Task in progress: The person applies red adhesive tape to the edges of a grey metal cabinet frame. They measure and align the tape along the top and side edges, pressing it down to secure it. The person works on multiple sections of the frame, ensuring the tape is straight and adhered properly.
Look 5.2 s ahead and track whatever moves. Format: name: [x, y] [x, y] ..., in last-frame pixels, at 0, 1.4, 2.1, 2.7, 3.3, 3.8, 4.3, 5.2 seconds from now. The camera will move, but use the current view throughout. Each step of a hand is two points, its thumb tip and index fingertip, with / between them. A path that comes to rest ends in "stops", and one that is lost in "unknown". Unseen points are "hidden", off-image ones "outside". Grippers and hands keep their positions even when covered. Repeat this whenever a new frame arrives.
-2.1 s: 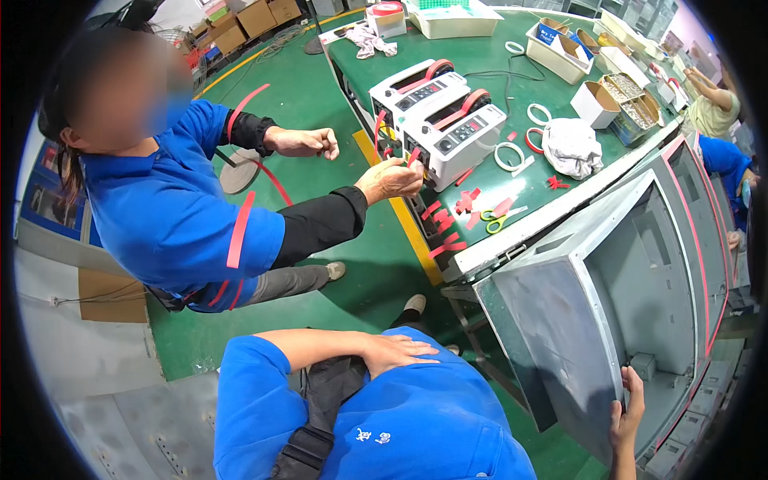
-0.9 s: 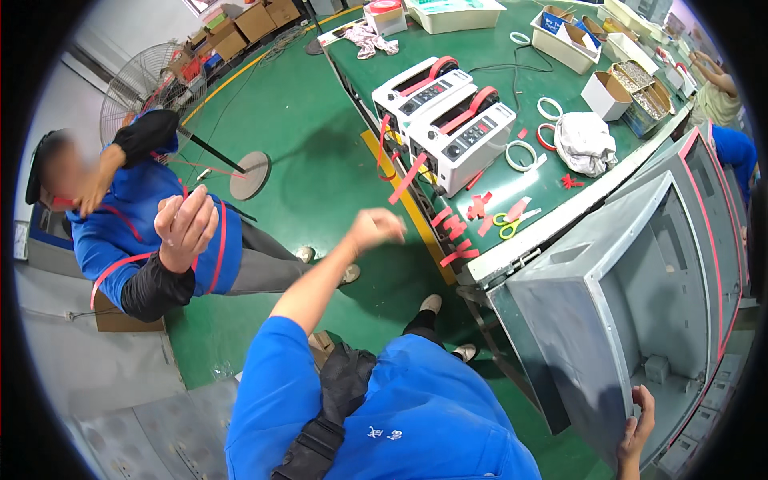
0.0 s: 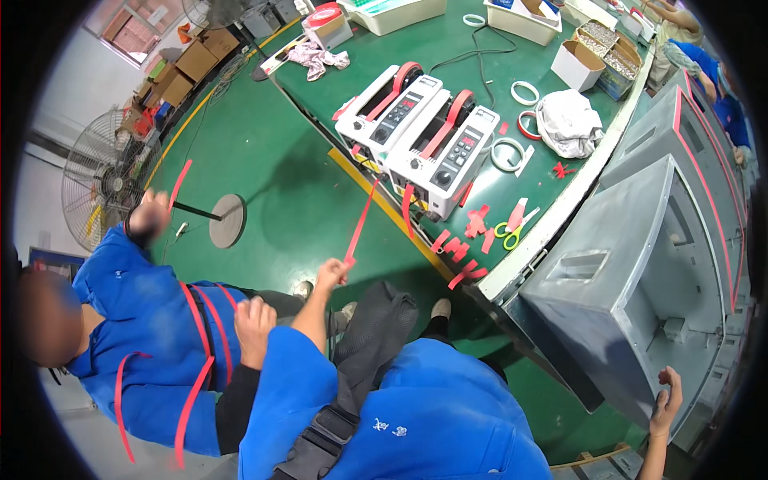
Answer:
long red tape strip: [360, 226] outside hidden [697, 430] [692, 430] [689, 435] [684, 434] [678, 433]
left hand: [347, 264]/[343, 268] [535, 443]/[540, 433] [592, 269]/[580, 266] [608, 259]/[606, 241] [609, 250]/[600, 248] [609, 252]/[603, 232] [572, 238]/[564, 239] [571, 233]/[567, 233]
right hand: [665, 389]/[668, 369] [649, 478]/[653, 477] [678, 442]/[676, 441] [680, 435]/[676, 432] [675, 434]/[674, 433] [676, 434]/[674, 435] [676, 436]/[673, 437] [669, 435]/[667, 436]

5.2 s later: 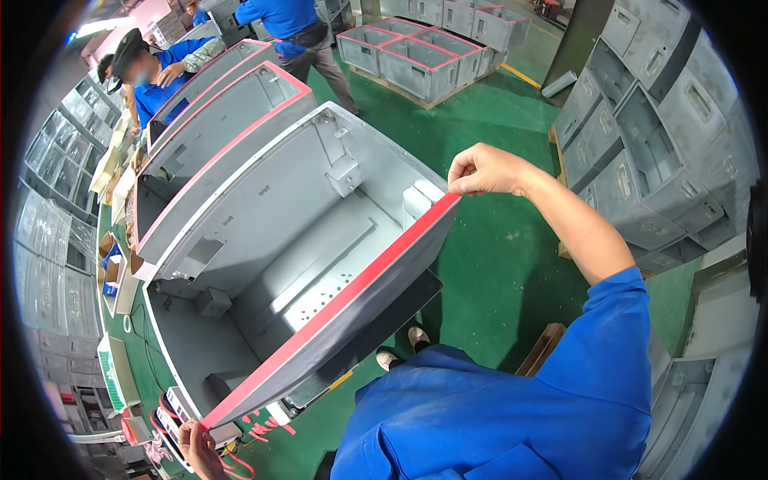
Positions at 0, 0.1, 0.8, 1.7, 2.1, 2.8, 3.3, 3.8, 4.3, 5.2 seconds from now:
long red tape strip: [338, 304] [339, 303] [340, 303] [334, 308] [308, 332] [309, 332] [279, 354] [270, 366] [269, 369] [260, 377]
left hand: [191, 422]/[191, 425] [191, 422]/[191, 426] [190, 423]/[191, 426] [194, 425]/[194, 428] [198, 423]/[200, 426] [202, 420]/[203, 428] [203, 421]/[204, 426] [206, 418]/[205, 421] stops
right hand: [452, 190]/[457, 189] [453, 190]/[457, 190] [454, 191]/[456, 189] [455, 183]/[455, 181] [462, 183]/[462, 180] [463, 182]/[462, 179] [422, 242]/[409, 225] [358, 321]/[334, 305] [364, 313]/[336, 300] unknown

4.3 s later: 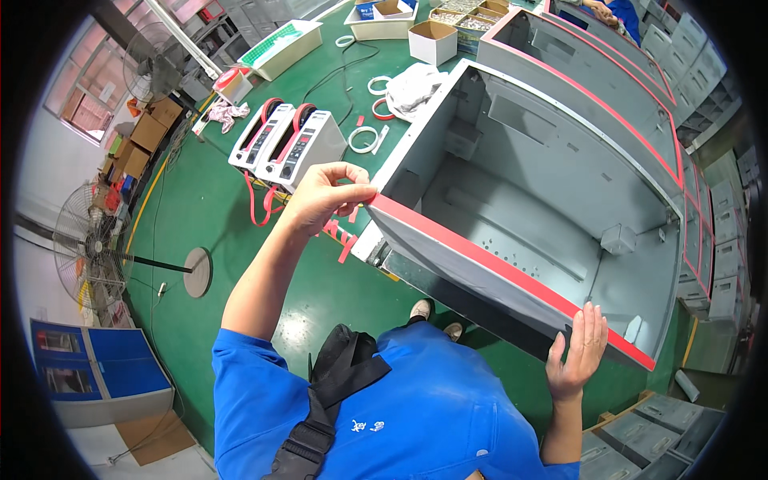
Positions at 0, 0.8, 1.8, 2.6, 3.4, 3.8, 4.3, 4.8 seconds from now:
grey metal cabinet frame: [528, 210] [528, 210] [528, 210] [528, 210] [535, 225] [538, 230] [542, 228] [528, 247]
long red tape strip: [504, 271] [507, 269] [513, 283] [515, 297] [517, 302] [527, 302] [614, 172] [614, 172]
left hand: [372, 193]/[364, 191] [374, 194]/[367, 191] [353, 179]/[354, 173] [385, 204]/[423, 187] [386, 185]/[430, 172] [395, 180]/[428, 175] [393, 190]/[422, 164] [386, 266]/[402, 234]

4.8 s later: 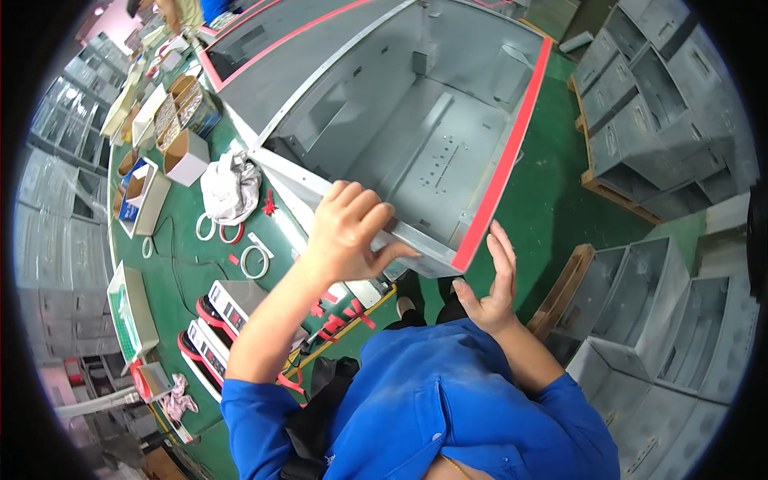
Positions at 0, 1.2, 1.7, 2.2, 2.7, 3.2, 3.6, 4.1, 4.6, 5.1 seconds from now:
grey metal cabinet frame: [414, 138] [444, 138] [482, 143] [445, 148] [413, 136] [419, 121] [426, 120] [426, 131] stops
long red tape strip: [299, 406] [299, 406] [299, 406] [299, 406] [299, 406] [299, 406] [299, 406] [293, 422] [474, 323] [572, 250]
left hand: [410, 253]/[385, 224] [436, 277]/[408, 261] [436, 160]/[458, 115] [499, 207]/[493, 198] [508, 164]/[492, 141] [313, 350]/[301, 346] [275, 396]/[270, 404] [306, 424]/[312, 423] [463, 338]/[458, 338] [518, 296]/[507, 293]
right hand: [456, 281]/[493, 237] [572, 277]/[565, 238] [615, 167]/[615, 165] [562, 78]/[561, 77] [508, 29]/[505, 28] [485, 155]/[461, 136] [499, 153]/[506, 152] [495, 280]/[485, 271] [499, 297]/[478, 281] [592, 216]/[589, 213]

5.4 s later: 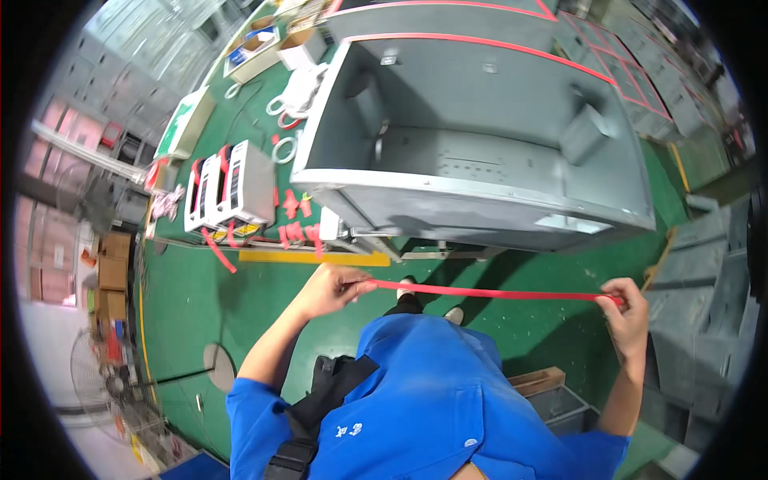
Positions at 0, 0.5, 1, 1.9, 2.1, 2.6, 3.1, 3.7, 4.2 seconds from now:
long red tape strip: [486, 293] [451, 275] [524, 272] [556, 193] [554, 194] [557, 196] [574, 201] [595, 200] [509, 201]
left hand: [373, 288]/[370, 284] [322, 268]/[318, 268] [298, 257]/[297, 255] [250, 163]/[252, 162] [258, 159]/[258, 162] [269, 157]/[266, 164] [268, 166]/[267, 166] stops
right hand: [601, 296]/[606, 292] [606, 277]/[610, 277] [634, 263]/[634, 265] [645, 200]/[646, 200] [649, 200]/[649, 200] [644, 205]/[644, 209] [644, 214]/[644, 217] [646, 217]/[643, 221] unknown

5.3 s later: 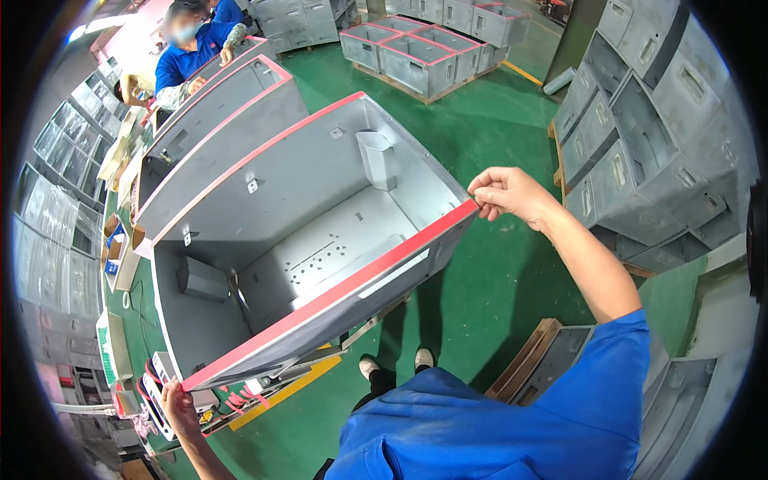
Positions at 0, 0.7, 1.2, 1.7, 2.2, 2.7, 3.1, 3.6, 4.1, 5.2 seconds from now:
long red tape strip: [336, 293] [313, 309] [302, 315] [286, 326] [270, 334] [264, 338] [259, 341] [247, 347] [243, 351] [232, 359]
left hand: [172, 383]/[171, 385] [179, 380]/[178, 383] [182, 379]/[181, 382] [186, 378]/[184, 384] [187, 377]/[184, 380] [187, 376]/[187, 382] [191, 377]/[187, 383] [190, 375]/[189, 383] [190, 374]/[190, 380] [186, 382]/[184, 374]
right hand: [475, 193]/[474, 194] [477, 190]/[477, 194] [480, 188]/[479, 191] [480, 199]/[484, 184] [356, 311]/[331, 288] [362, 305]/[333, 286] [354, 312]/[326, 289] [284, 356]/[249, 343] [286, 355]/[251, 339] [219, 393]/[190, 378]

